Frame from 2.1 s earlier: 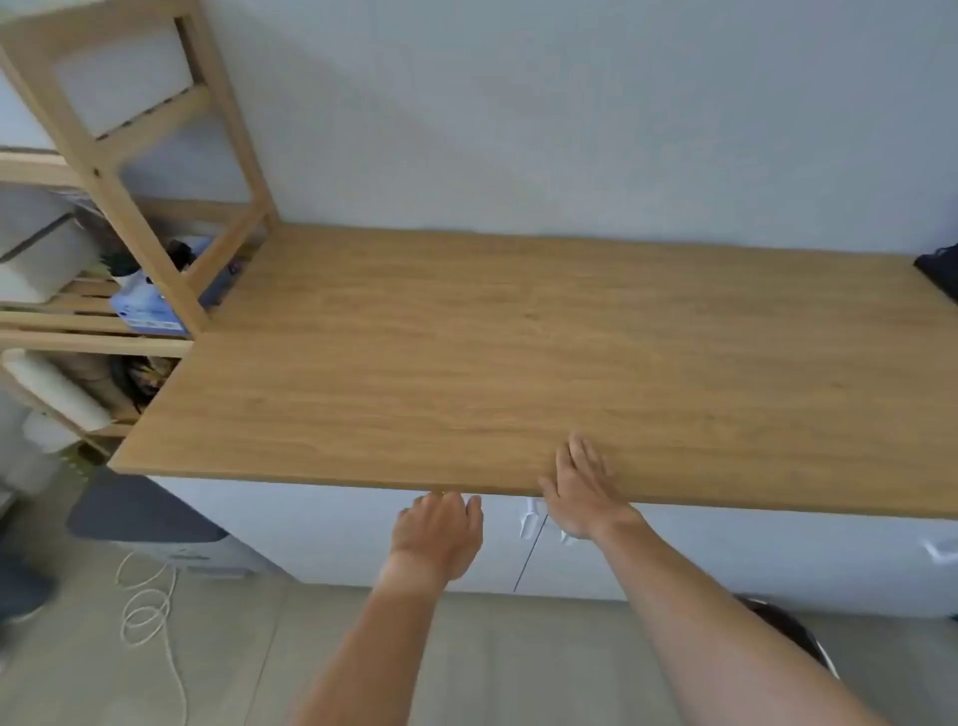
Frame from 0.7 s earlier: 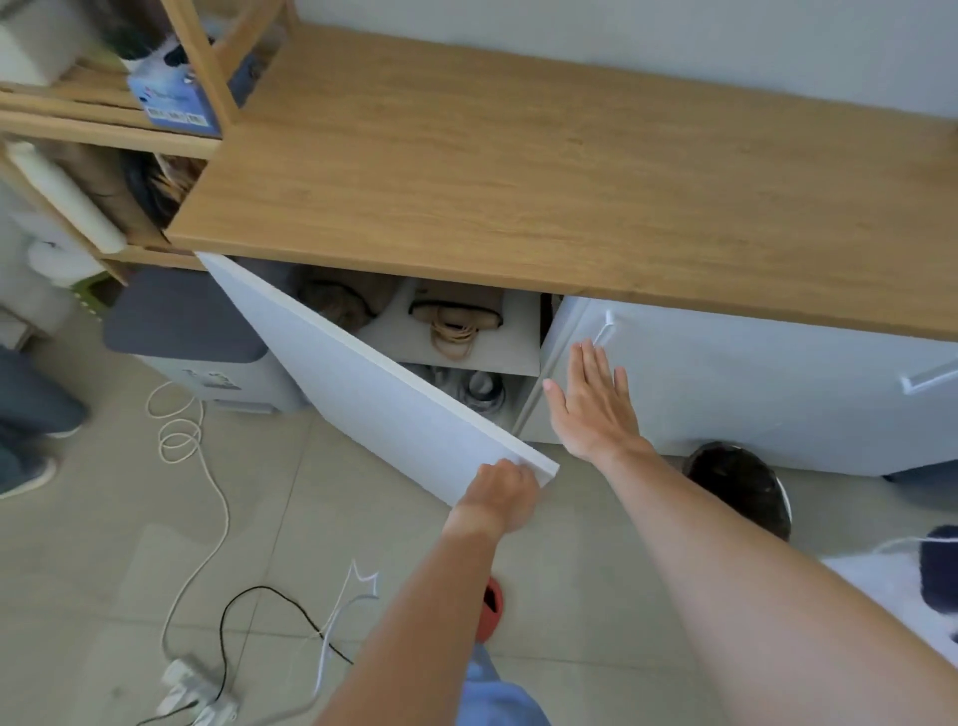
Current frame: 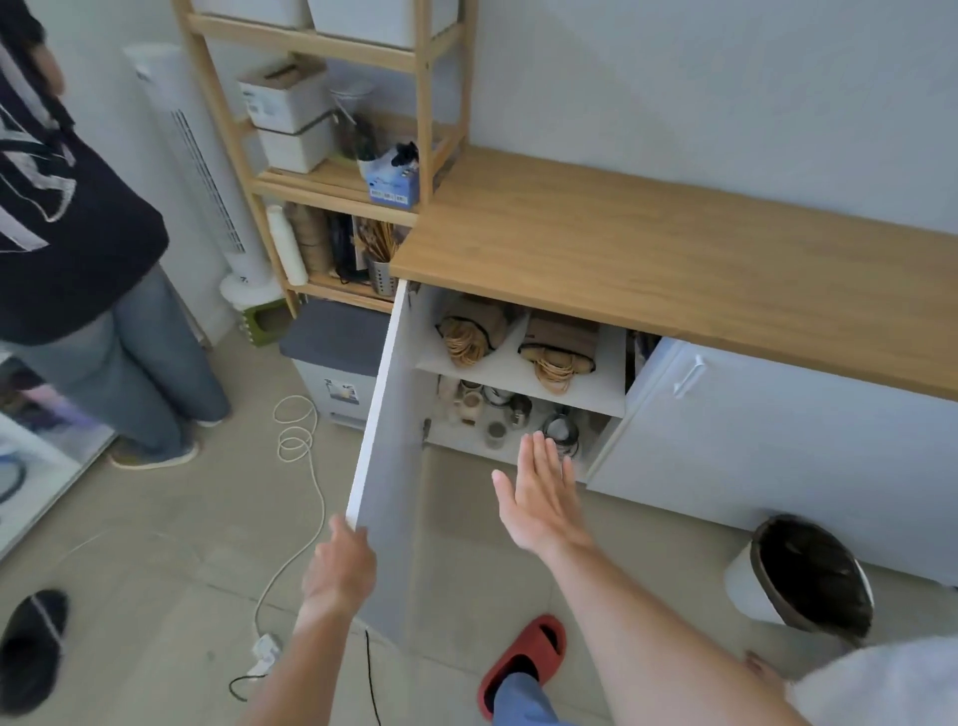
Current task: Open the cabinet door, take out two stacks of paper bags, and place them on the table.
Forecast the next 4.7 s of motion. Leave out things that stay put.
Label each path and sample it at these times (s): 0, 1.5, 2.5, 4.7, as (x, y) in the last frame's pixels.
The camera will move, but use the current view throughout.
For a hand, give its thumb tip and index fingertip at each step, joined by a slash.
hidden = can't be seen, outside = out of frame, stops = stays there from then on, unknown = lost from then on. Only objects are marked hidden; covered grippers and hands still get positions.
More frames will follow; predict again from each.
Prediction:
white cabinet door: (388, 464) (362, 376) stops
zip pouch of small paper bags: (473, 328) (473, 328) (467, 348) (512, 234)
left hand: (356, 529)/(349, 542) (438, 337)/(428, 326) (450, 333)/(441, 350) (487, 240)/(478, 238)
right hand: (502, 467)/(531, 432) (488, 330)/(508, 325) (473, 330)/(494, 351) (520, 241)/(545, 238)

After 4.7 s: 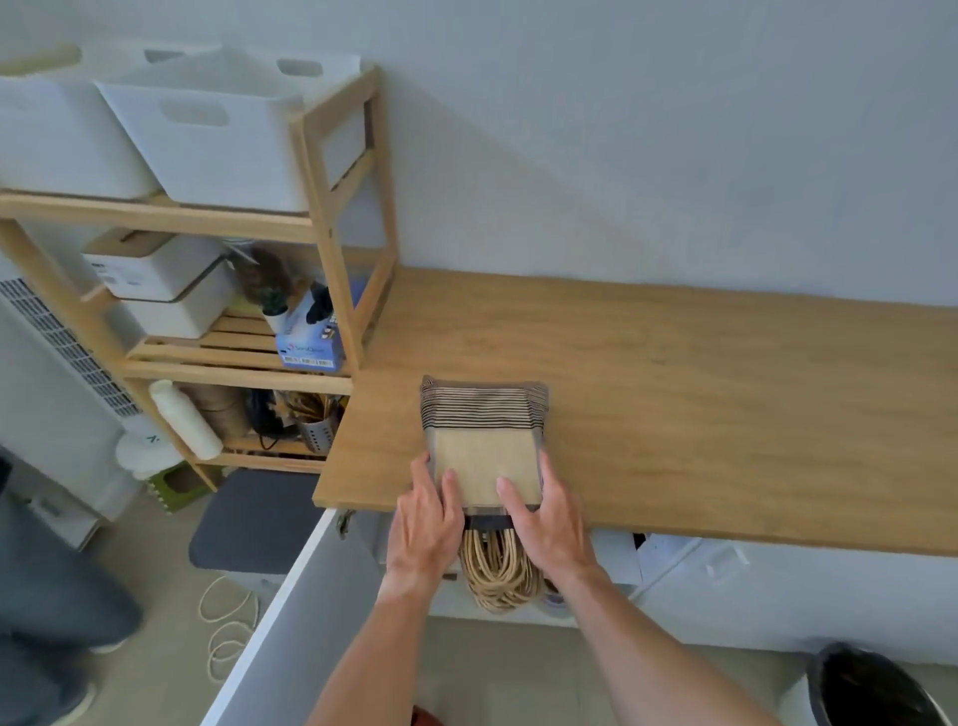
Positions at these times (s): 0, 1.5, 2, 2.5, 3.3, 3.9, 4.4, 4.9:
zip pouch of small paper bags: (484, 454) (478, 390) stops
zip pouch of wide paper bags: (543, 519) (543, 519) (543, 519) (543, 519) (527, 565) (506, 702) (643, 657) (626, 449)
left hand: (451, 474)/(437, 461) (437, 486)/(428, 488) (521, 551)/(513, 553) (513, 486)/(501, 482) (497, 560)/(474, 574) (449, 706)/(442, 687) (567, 656)/(540, 634) (584, 461)/(568, 464)
right hand: (498, 477)/(528, 444) (564, 509)/(566, 514) (578, 560)/(589, 550) (582, 479)/(607, 477) (538, 563)/(574, 575) outside (668, 705)/(715, 688) (650, 467)/(678, 476)

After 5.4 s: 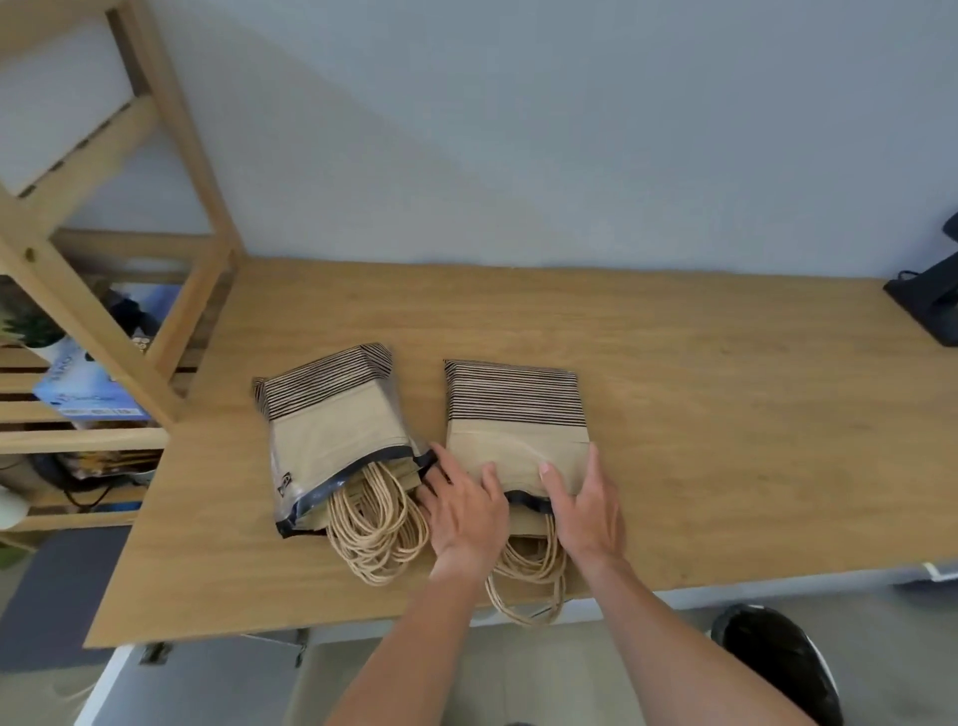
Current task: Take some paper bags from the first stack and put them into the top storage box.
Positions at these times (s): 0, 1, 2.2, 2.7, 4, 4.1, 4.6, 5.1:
zip pouch of small paper bags: (338, 437) (338, 437) (328, 427) (318, 445) (311, 451) (314, 439) (310, 416) (310, 416)
zip pouch of wide paper bags: (516, 442) (521, 418) stops
bunch of loose brown paper bags: hidden hidden hidden hidden (279, 537) (282, 521) (282, 495) (297, 549)
left hand: (484, 463)/(431, 444) (470, 471)/(445, 454) (323, 519)/(298, 533) (308, 573)/(282, 573) (257, 666)/(276, 625) (256, 641)/(276, 602) (271, 609)/(286, 580) outside/(297, 672)
right hand: (547, 463)/(592, 439) (501, 444)/(528, 407) (332, 538)/(356, 499) (340, 548)/(343, 526) (341, 539)/(358, 494) (335, 526)/(354, 471) (326, 489)/(350, 450) (329, 544)/(395, 493)

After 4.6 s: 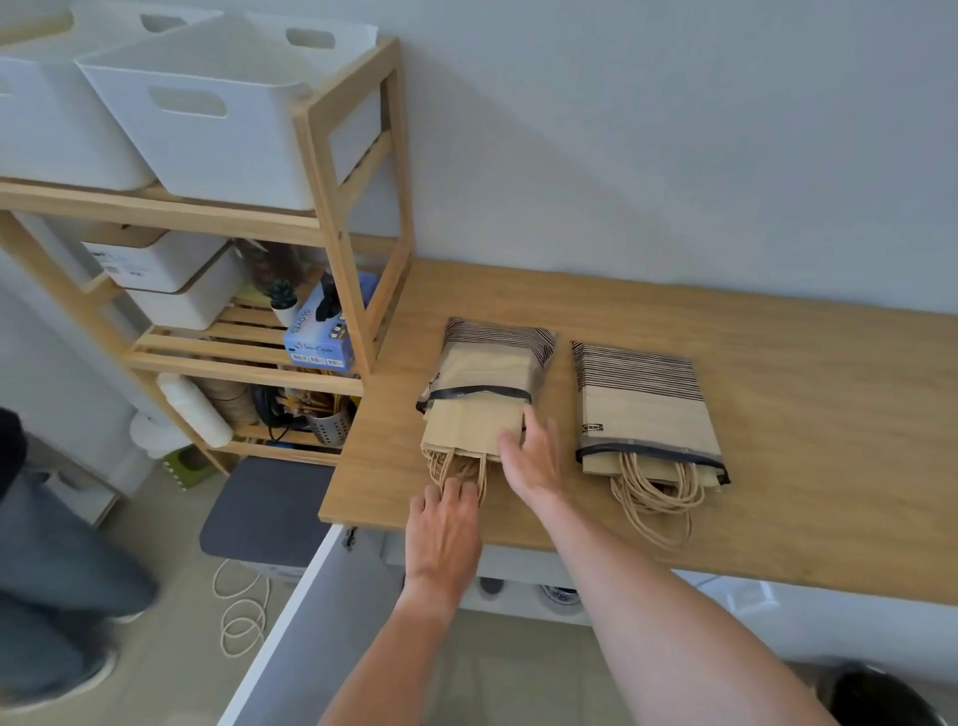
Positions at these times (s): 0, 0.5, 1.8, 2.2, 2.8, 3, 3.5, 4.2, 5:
bunch of loose brown paper bags: (469, 430) (479, 471) (577, 474) (538, 449) (541, 419) (543, 422) (532, 422) (543, 434) (545, 438)
left hand: (458, 511)/(467, 494) (466, 625)/(476, 560) (582, 587)/(558, 541) (526, 500)/(510, 468) (547, 427)/(531, 420) (543, 425)/(534, 417) (542, 427)/(517, 400) (561, 442)/(547, 414) (531, 445)/(539, 414)
right hand: (503, 430)/(516, 407) (504, 471)/(549, 447) (590, 482)/(589, 466) (542, 455)/(556, 415) (539, 380)/(563, 391) (541, 385)/(558, 389) (541, 395)/(561, 397) (558, 406)/(559, 409) (565, 405)/(561, 412)

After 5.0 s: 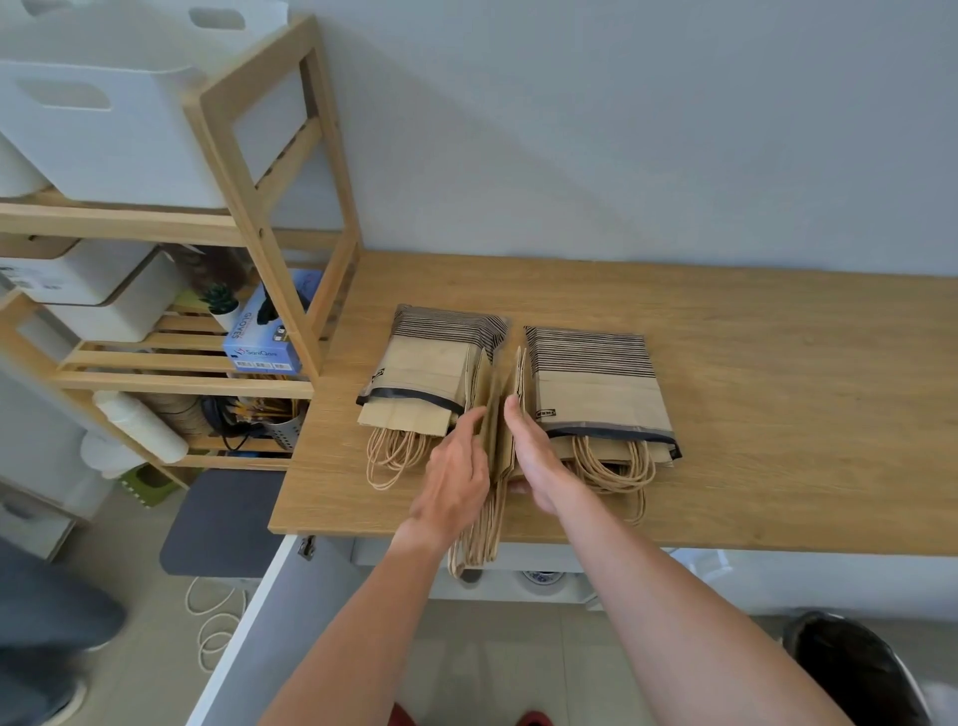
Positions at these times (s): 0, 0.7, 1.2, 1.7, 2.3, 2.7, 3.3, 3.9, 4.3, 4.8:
bunch of loose brown paper bags: (493, 427) (494, 425) (505, 426) (500, 433) (470, 416) (469, 430) (469, 436) (476, 451) (467, 186) outside
left hand: (477, 436)/(484, 403) (478, 439)/(473, 399) (479, 471)/(494, 448) (468, 457)/(466, 415) (455, 422)/(441, 396) (465, 420)/(427, 374) (434, 433)/(435, 399) (462, 451)/(453, 424) (436, 202)/(429, 182) outside
right hand: (510, 392)/(511, 399) (510, 388)/(507, 399) (491, 444)/(503, 430) (519, 428)/(507, 442) (544, 356)/(519, 372) (536, 364)/(516, 361) (494, 429)/(489, 393) (492, 448)/(480, 424) (480, 204)/(473, 180) outside

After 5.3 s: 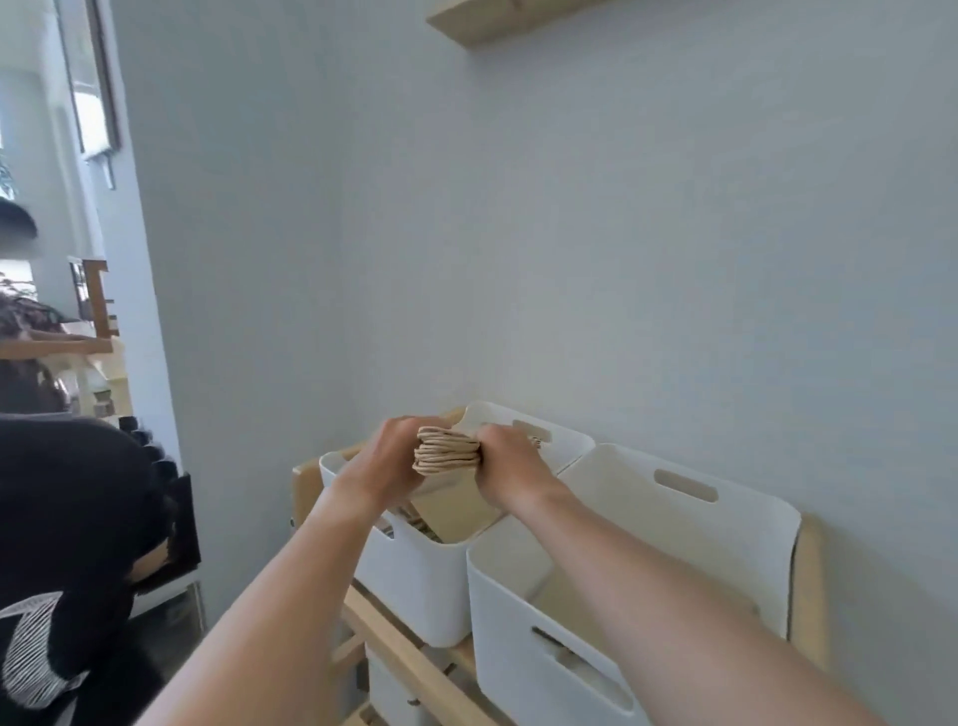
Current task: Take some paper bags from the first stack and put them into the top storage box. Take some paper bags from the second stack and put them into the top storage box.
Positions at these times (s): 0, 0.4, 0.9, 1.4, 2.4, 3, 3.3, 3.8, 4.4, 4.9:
bunch of loose brown paper bags: (449, 454) (461, 480) (442, 490) (455, 502) hidden hidden hidden hidden hidden hidden
left hand: (438, 456)/(443, 459) (416, 449)/(430, 423) (439, 438)/(431, 438) (427, 441)/(415, 438) (948, 722)/(868, 644) unknown
right hand: (491, 458)/(471, 464) (466, 505)/(467, 491) (461, 533)/(467, 495) (435, 489)/(466, 455) outside unknown

